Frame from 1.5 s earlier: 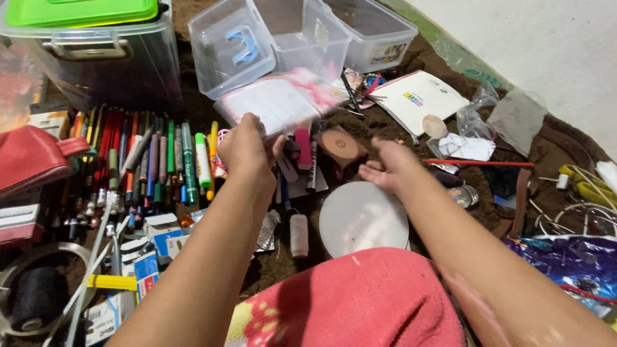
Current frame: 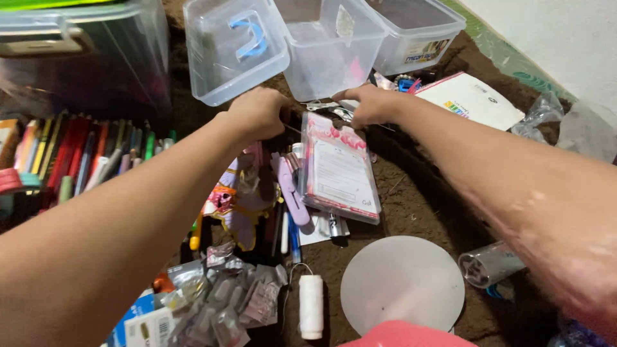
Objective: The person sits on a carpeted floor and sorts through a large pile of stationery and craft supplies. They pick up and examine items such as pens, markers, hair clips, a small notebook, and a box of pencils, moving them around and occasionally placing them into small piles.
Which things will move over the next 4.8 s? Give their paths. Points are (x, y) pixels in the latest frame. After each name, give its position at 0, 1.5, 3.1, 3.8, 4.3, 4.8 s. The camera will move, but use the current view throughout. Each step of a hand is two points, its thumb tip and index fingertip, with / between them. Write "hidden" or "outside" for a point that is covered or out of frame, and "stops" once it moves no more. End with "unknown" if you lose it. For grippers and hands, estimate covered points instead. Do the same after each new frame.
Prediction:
black pen: hidden (430, 188) (477, 147) hidden hidden hidden
small white and blue packet: hidden (427, 156) (488, 131) outside hidden hidden
green paper fastener: hidden (448, 144) (501, 114) (382, 261) outside outside
white plastic stick: hidden (488, 162) (497, 177) outside outside outside
left hand: (274, 125)/(288, 114) (328, 119)/(318, 112) (147, 338)/(183, 275) outside unknown
right hand: (360, 128)/(335, 98) (452, 161)/(443, 157) (519, 142)/(499, 138) outside outside outside

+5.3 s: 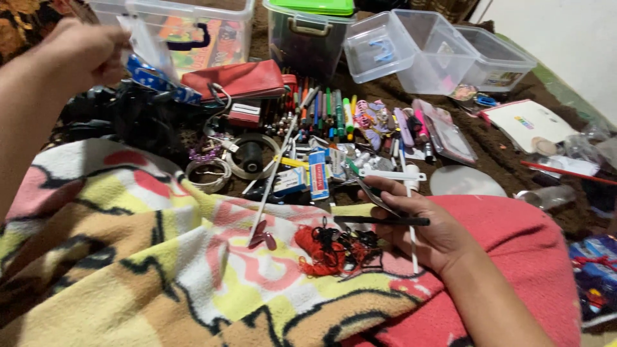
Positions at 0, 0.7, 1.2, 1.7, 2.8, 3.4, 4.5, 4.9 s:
black pen: (382, 221) (374, 247) (380, 231) (434, 199) (425, 195) (416, 181) hidden hidden
small white and blue packet: (147, 43) (160, 70) stops
green paper fastener: (352, 169) (290, 203) (318, 178) (471, 135) (477, 135) (430, 88) (264, 140) (287, 149)
white plastic stick: (412, 227) (364, 197) (379, 182) (452, 197) (440, 198) (406, 206) hidden hidden
thin wooden skewer: (189, 110) (226, 131) (247, 124) (402, 82) (407, 84) (223, 110) (234, 127) hidden
purple photo card: (380, 200) (328, 216) (349, 205) (403, 137) hidden hidden hidden hidden
left hand: (124, 31)/(124, 46) (302, 171)/(307, 195) (327, 175)/(324, 194) (391, 120)/(375, 125) (448, 115)/(450, 131) (290, 133)/(285, 151) (282, 156)/(292, 173) (305, 167)/(301, 183)
right hand: (384, 196)/(369, 181) (343, 204)/(338, 191) (359, 183)/(350, 180) (443, 168)/(431, 172) (440, 169)/(433, 166) (417, 139)/(409, 143) (303, 152)/(289, 143) (334, 136)/(339, 147)

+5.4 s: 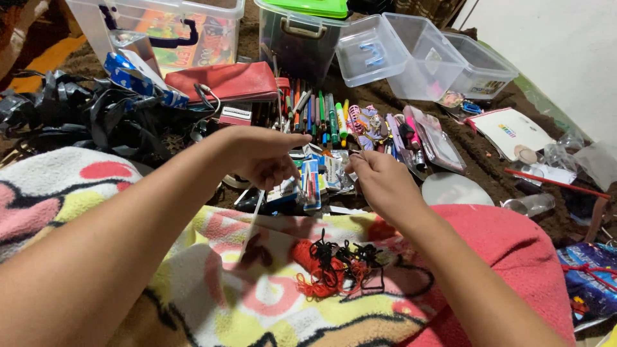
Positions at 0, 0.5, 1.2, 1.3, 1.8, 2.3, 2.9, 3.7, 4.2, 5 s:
white plastic stick: hidden hidden hidden hidden hidden (306, 128) (303, 109) hidden hidden hidden
round pale pink compact: (524, 154) (524, 154) (524, 154) (524, 154) (524, 154) (524, 154) hidden hidden (510, 147) hidden
left hand: (309, 140)/(291, 174) (296, 173)/(285, 175) (296, 225)/(290, 209) (290, 213)/(283, 203) (199, 142)/(184, 140) (299, 113)/(305, 127) (312, 135)/(303, 141) (456, 146)/(447, 147) (472, 131)/(466, 132) (493, 135)/(491, 141)
right hand: (355, 157)/(350, 169) (335, 138)/(341, 160) (308, 152)/(319, 159) (311, 151)/(316, 154) (325, 145)/(323, 150) (331, 160)/(332, 141) (312, 112)/(301, 102) (478, 153)/(491, 144) (503, 154)/(502, 155) (505, 135)/(510, 135)

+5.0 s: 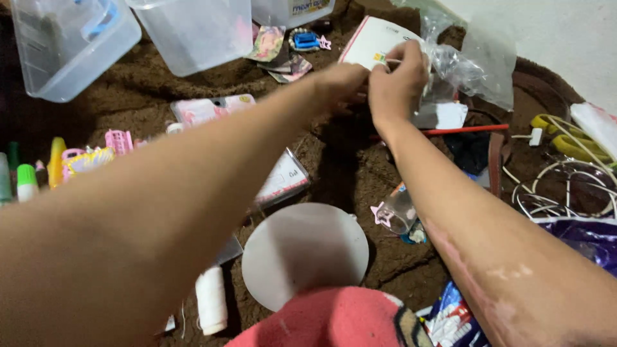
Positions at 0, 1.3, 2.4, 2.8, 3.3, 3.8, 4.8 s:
round pale pink compact: hidden (347, 108) hidden hidden (418, 276) outside (177, 162)
small blue plastic toy: (305, 40) hidden (303, 37) (189, 142) outside hidden outside
beaded bracelet: (310, 48) hidden hidden (246, 160) outside outside (132, 171)
bunch of small picture cards: (273, 50) (324, 31) (300, 14) (92, 106) hidden hidden hidden
red straw: (458, 130) (458, 130) (458, 130) (466, 151) (333, 288) outside (376, 269)
left hand: (366, 78)/(369, 84) (312, 52)/(311, 33) (320, 48)/(312, 38) (207, 133)/(233, 147) outside unknown
right hand: (383, 72)/(389, 68) (343, 110)/(347, 103) (360, 114)/(364, 102) (369, 140)/(362, 140) (400, 255)/(377, 253) outside (139, 115)/(140, 135)

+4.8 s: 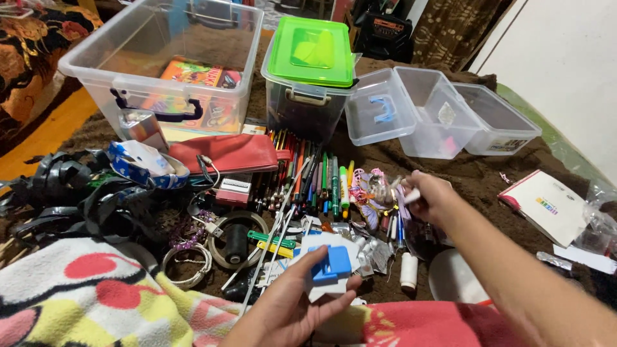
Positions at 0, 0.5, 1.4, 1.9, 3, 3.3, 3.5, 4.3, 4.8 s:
round pale pink compact: (413, 196) (424, 225) (456, 308) (449, 298) (439, 214) (436, 213) (434, 212) (426, 208) (417, 219)
small blue plastic toy: (331, 264) (351, 262) (467, 275) (456, 263) (372, 190) stops
small dark oval piece: hidden hidden hidden (396, 240) (351, 266) (357, 267) (353, 271) hidden hidden
left hand: (321, 251)/(339, 255) (341, 243)/(355, 257) (417, 210)/(409, 228) (395, 228)/(402, 233) (347, 259)/(349, 240) (354, 265)/(350, 238) (351, 267)/(349, 243) (407, 213)/(406, 206) (418, 218)/(429, 225)
right hand: (410, 171)/(404, 179) (351, 270)/(356, 254) (485, 272)/(460, 274) (471, 266)/(450, 267) (446, 196)/(446, 201) (442, 206)/(442, 208) (444, 233)/(438, 241) (448, 209)/(456, 220) (490, 216)/(451, 213)

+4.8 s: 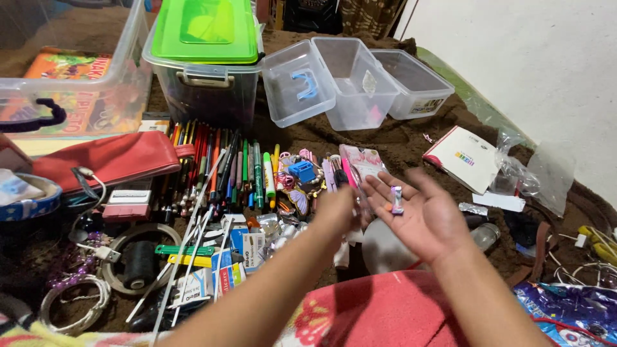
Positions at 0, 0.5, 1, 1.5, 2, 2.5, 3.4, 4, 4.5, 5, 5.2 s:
round pale pink compact: (353, 190) (341, 206) stops
small purple and white trinket: (396, 200) (338, 292) (345, 298) hidden hidden hidden hidden hidden hidden hidden hidden
silver foil strip: (472, 208) (472, 208) (472, 208) (472, 208) (472, 208) (458, 193) (439, 173) (435, 176) hidden hidden hidden
small dark cylinder: (475, 221) (475, 221) (475, 221) (475, 221) (475, 221) (463, 190) (433, 185) (436, 188) hidden hidden hidden
small clear plastic case: (503, 183) (503, 183) (503, 183) (503, 183) (503, 183) (503, 183) (471, 173) (449, 167) (480, 166) (466, 175) (462, 179)
crumpled clear plastic wrapper: (516, 168) (516, 168) (516, 168) (516, 168) (516, 168) (516, 168) (516, 168) (516, 168) (516, 168) (500, 163) (486, 151)
left hand: (352, 190)/(362, 194) (272, 280)/(289, 279) (153, 156)/(168, 151) (243, 145)/(242, 128) (378, 195)/(380, 180) (425, 188)/(424, 186) (430, 165)/(439, 176) (433, 152)/(443, 171) (496, 170)/(473, 148) (462, 156)/(443, 165) (457, 157)/(440, 166)
right hand: (412, 178)/(379, 180) (334, 257)/(316, 245) (332, 266)/(323, 269) (423, 186)/(426, 177) (472, 231)/(480, 214) (452, 193)/(457, 193) (488, 175)/(494, 162) (453, 181)/(452, 178) (478, 174)/(464, 172) (522, 183)/(521, 187) (517, 181)/(530, 188)

